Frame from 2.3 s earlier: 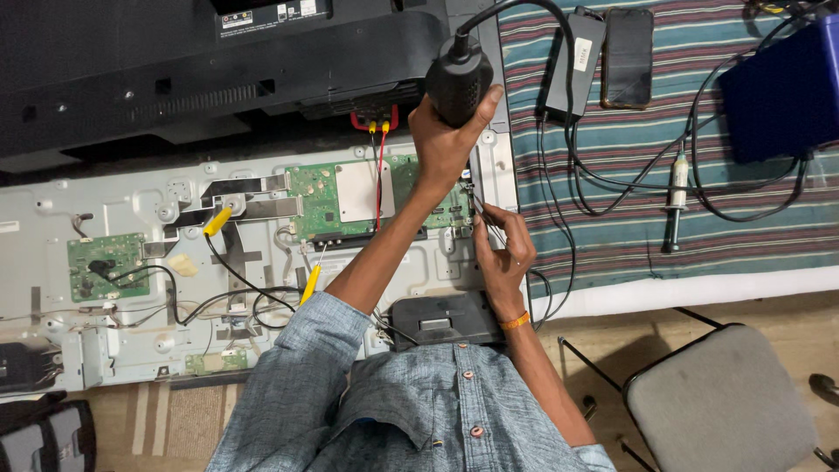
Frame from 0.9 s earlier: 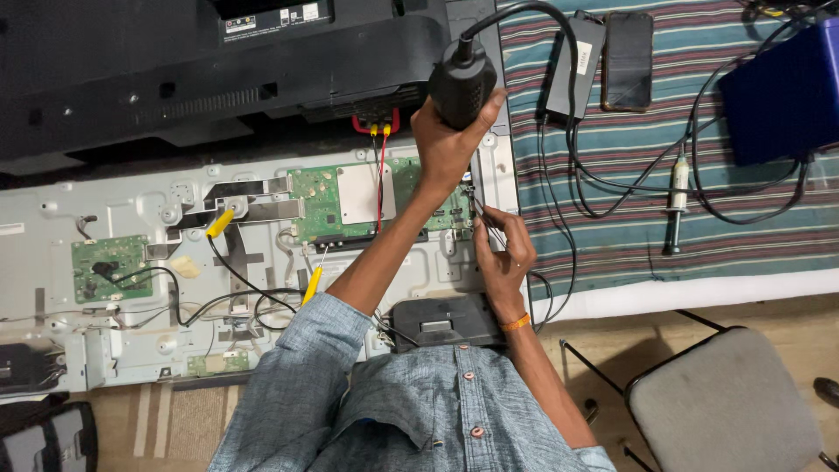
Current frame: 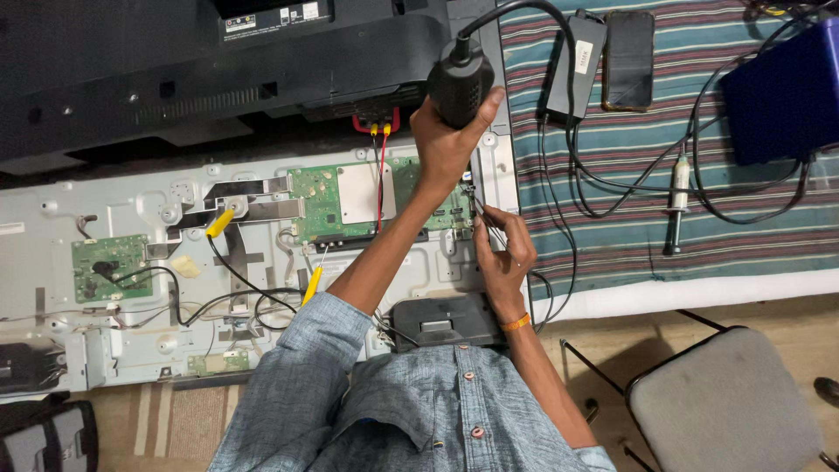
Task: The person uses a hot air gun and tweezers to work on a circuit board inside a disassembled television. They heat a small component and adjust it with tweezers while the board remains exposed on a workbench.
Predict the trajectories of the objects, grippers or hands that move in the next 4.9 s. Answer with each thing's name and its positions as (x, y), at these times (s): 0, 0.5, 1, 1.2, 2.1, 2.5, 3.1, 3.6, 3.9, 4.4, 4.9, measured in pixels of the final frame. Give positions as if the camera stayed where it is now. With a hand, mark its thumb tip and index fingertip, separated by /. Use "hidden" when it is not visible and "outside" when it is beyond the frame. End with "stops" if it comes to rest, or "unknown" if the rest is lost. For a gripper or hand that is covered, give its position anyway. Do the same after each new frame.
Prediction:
metal tweezers: (490, 224) (490, 225) (492, 225) (491, 223) (515, 189) (509, 186) (508, 186) (504, 183) stops
right hand: (480, 219)/(486, 211) (480, 219)/(486, 211) (481, 220)/(486, 210) (481, 219)/(486, 209) (497, 187)/(502, 175) (495, 186)/(498, 172) (492, 185)/(494, 169) (486, 183)/(490, 168) stops

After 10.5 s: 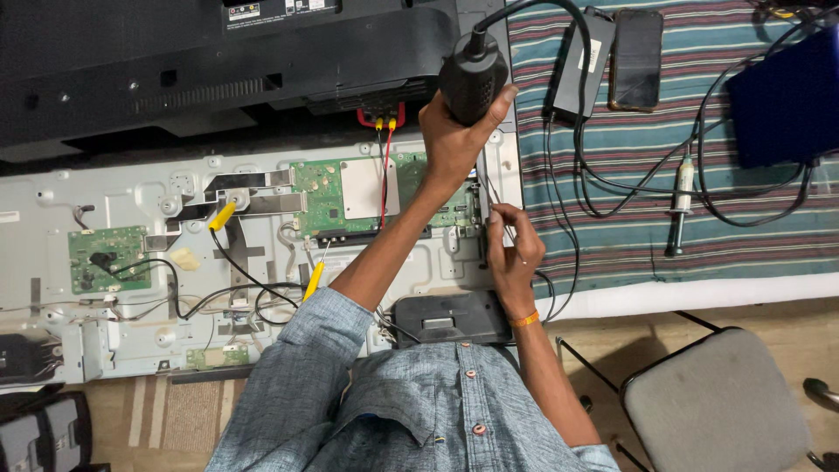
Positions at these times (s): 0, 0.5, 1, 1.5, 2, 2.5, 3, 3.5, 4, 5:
metal tweezers: (499, 212) (497, 219) (487, 226) (513, 198) (508, 195) (511, 195) (506, 182) stops
right hand: (497, 214)/(500, 205) (489, 216)/(497, 199) (476, 217)/(481, 208) (492, 191)/(499, 180) (487, 189)/(494, 178) (488, 188)/(494, 176) (485, 182)/(491, 167) stops

